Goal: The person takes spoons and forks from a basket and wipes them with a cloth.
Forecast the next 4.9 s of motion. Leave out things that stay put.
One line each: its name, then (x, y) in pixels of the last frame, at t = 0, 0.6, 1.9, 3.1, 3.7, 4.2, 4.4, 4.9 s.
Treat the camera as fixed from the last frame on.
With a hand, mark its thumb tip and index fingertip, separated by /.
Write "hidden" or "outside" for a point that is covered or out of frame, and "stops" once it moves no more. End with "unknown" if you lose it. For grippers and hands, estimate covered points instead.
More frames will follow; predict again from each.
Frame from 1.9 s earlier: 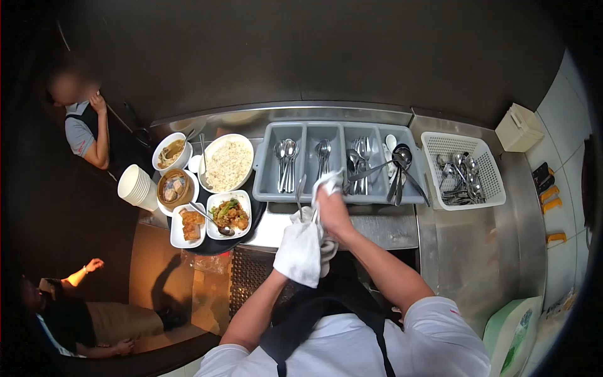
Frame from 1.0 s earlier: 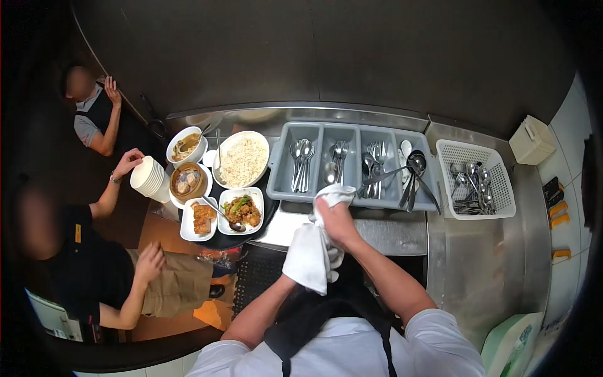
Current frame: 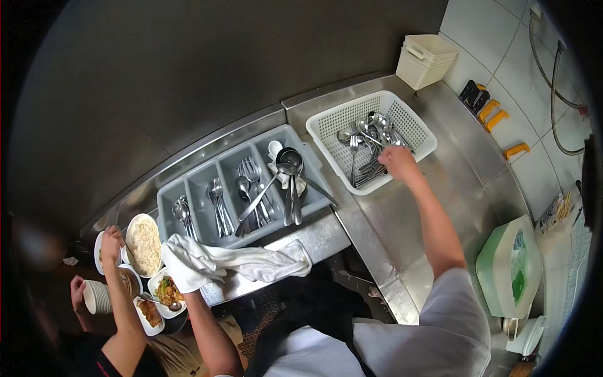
white cloth: (231, 262) (229, 261) (229, 262) (218, 263) (225, 262) stops
bunch of spoons and forks: (377, 139) (372, 138) (367, 142) (361, 135) (362, 138) (371, 121) (380, 127) (382, 122)
right hand: (381, 158)/(387, 156) (366, 149)/(383, 137) (371, 133)/(382, 136) (361, 148)/(369, 135) (361, 148)/(372, 134) (374, 129)/(385, 117) (374, 131)/(387, 118) (374, 124)/(380, 118)

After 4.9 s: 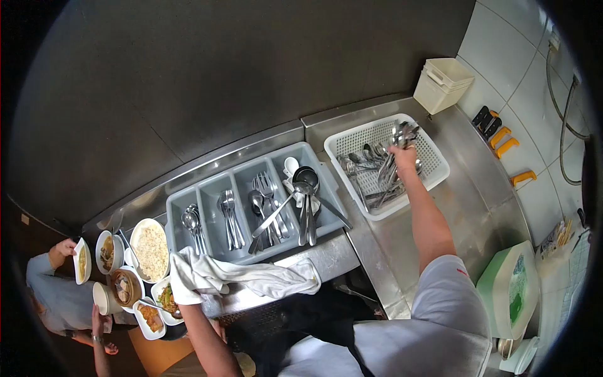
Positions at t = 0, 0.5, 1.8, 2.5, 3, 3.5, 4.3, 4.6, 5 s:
white cloth: (236, 277) (309, 267) (354, 218) (326, 269) (300, 301) (294, 309) (287, 314) (286, 313) (289, 321)
bunch of spoons and forks: (399, 146) (413, 157) (401, 234) (388, 210) (343, 264) (320, 278) (290, 276) (298, 284) (290, 283)
left hand: (174, 259)/(184, 253) (327, 255)/(320, 252) (381, 197)/(378, 201) (369, 257)/(361, 256) (337, 310)/(337, 292) (331, 315)/(328, 292) (309, 304)/(312, 303) (312, 311)/(316, 304) (307, 309)/(307, 300)
right hand: (391, 148)/(397, 142) (415, 142)/(415, 147) (401, 219)/(390, 222) (375, 226)/(378, 218) (326, 289)/(330, 277) (320, 304)/(340, 273) (307, 292)/(303, 275) (304, 288)/(299, 247) (310, 270)/(301, 262)

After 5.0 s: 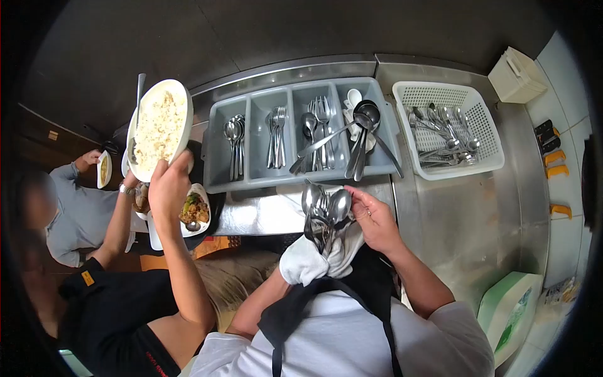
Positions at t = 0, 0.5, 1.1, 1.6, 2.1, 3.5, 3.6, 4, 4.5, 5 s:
white cloth: (311, 256) (314, 257) (307, 247) (293, 265) (295, 249) (291, 268) (283, 267) (239, 274) (258, 242) (249, 244)
bunch of spoons and forks: (325, 215) (322, 219) (297, 199) (299, 217) (280, 209) (283, 221) (281, 215) (244, 221) (202, 192) (167, 190)
small steel spoon: (347, 219) (404, 159) hidden hidden hidden hidden hidden hidden hidden hidden
left hand: (334, 248)/(337, 239) (340, 246)/(341, 242) (325, 240)/(327, 241) (317, 262)/(318, 255) (309, 239)/(304, 230) (311, 244)/(304, 220) (306, 242)/(300, 217) (260, 266)/(267, 244) (216, 241)/(210, 220) (187, 236)/(181, 226)
right hand: (354, 204)/(345, 194) (427, 165)/(417, 169) (323, 251)/(319, 232) (313, 189)/(306, 177) (290, 206)/(275, 190) (294, 210)/(291, 173) (301, 204)/(299, 165) (294, 253)/(280, 219) (368, 251)/(359, 230) (398, 263)/(401, 250)

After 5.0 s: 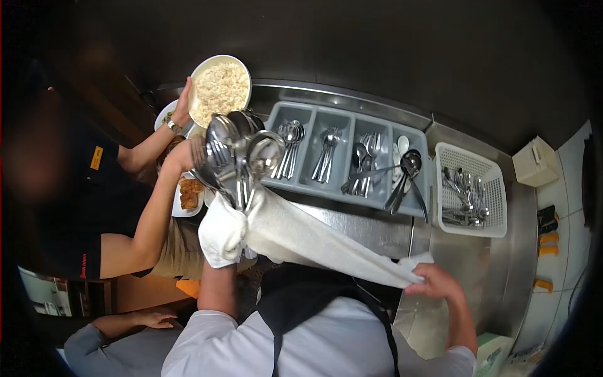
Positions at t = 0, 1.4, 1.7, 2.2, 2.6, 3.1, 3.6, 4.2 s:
white cloth: (297, 238) (300, 242) (308, 236) (308, 232) (312, 233) (338, 230) (328, 224) (352, 228)
bunch of spoons and forks: (236, 158) (300, 203) (303, 203) (304, 189) (307, 187) (325, 193) (303, 196) (336, 190)
long steel ladle: (379, 171) (379, 171) (379, 171) (379, 171) (379, 171) (379, 171) (379, 171) (412, 174)
round steel spoon: hidden hidden hidden (350, 189) (365, 194) hidden hidden hidden
left hand: (237, 209)/(235, 197) (313, 251)/(313, 240) (318, 253)/(320, 250) (319, 239)/(319, 235) (323, 237)/(324, 231) (331, 242)/(335, 236) (314, 246)/(316, 243) (337, 243)/(343, 235)
right hand: (412, 289)/(414, 280) (324, 207)/(325, 194) (341, 196)/(343, 188) (330, 217)/(328, 210) (336, 219)/(334, 213) (403, 182)/(389, 185) (360, 180)/(360, 168) (400, 190)/(400, 185)

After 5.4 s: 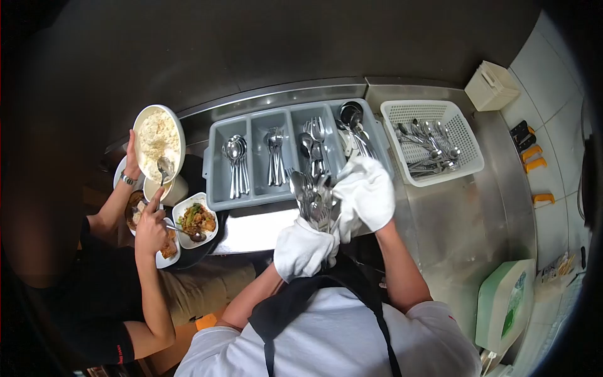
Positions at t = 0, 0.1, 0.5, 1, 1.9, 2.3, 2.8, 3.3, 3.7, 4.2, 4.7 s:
white cloth: (334, 224) (332, 226) (312, 230) (288, 236) (283, 236) (263, 243) (241, 253) (257, 248) (267, 233) (263, 243) (267, 241)
bunch of spoons and forks: (315, 200) (318, 202) (292, 208) (269, 193) (259, 216) (233, 216) (220, 227) (235, 220) (234, 222) (236, 211) (257, 218)
large steel spoon: hidden hidden hidden (321, 169) (305, 145) stops
left hand: (338, 247)/(330, 249) (338, 251)/(333, 249) (315, 250)/(315, 240) (307, 240)/(304, 246) (286, 243)/(290, 229) (274, 249)/(276, 251) (255, 257)/(256, 257) (279, 265)/(273, 260) (283, 264)/(276, 255) (273, 247)/(272, 244) (286, 251)/(281, 248)
right hand: (347, 185)/(352, 169) (350, 179)/(358, 163) (336, 175)/(346, 164) (314, 188)/(309, 190) (312, 180)/(313, 167) (275, 200)/(271, 190) (236, 223)/(232, 216) (255, 200)/(252, 192) (280, 168)/(283, 151) (264, 197)/(259, 198) (264, 200)/(259, 188)

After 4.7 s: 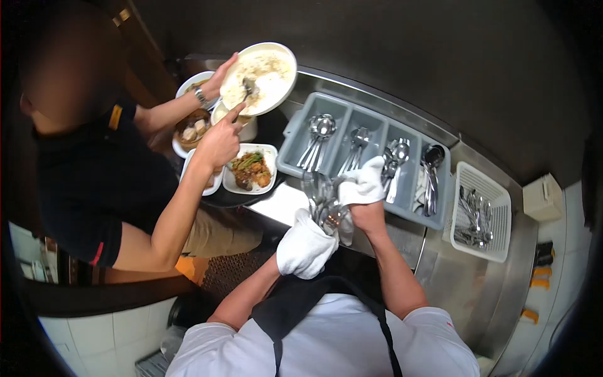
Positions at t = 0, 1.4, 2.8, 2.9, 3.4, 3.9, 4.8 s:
white cloth: (325, 226) (312, 237) (347, 237) (342, 236) (340, 244) (351, 241) (320, 231)
bunch of spoons and forks: (324, 200) (303, 201) (358, 194) (356, 193) (346, 203) (332, 209) (305, 188)
large steel spoon: hidden hidden (395, 189) (393, 180) (400, 164) stops
left hand: (334, 244)/(331, 239) (321, 237)/(325, 236) (360, 255)/(358, 249) (362, 248)/(362, 244) (355, 266)/(351, 260) (343, 265)/(344, 254) (330, 236)/(334, 234)
right hand: (347, 189)/(349, 176) (332, 222)/(327, 218) (376, 208)/(371, 202) (381, 199)/(371, 199) (363, 225)/(367, 216) (369, 215)/(370, 208) (337, 208)/(336, 202)

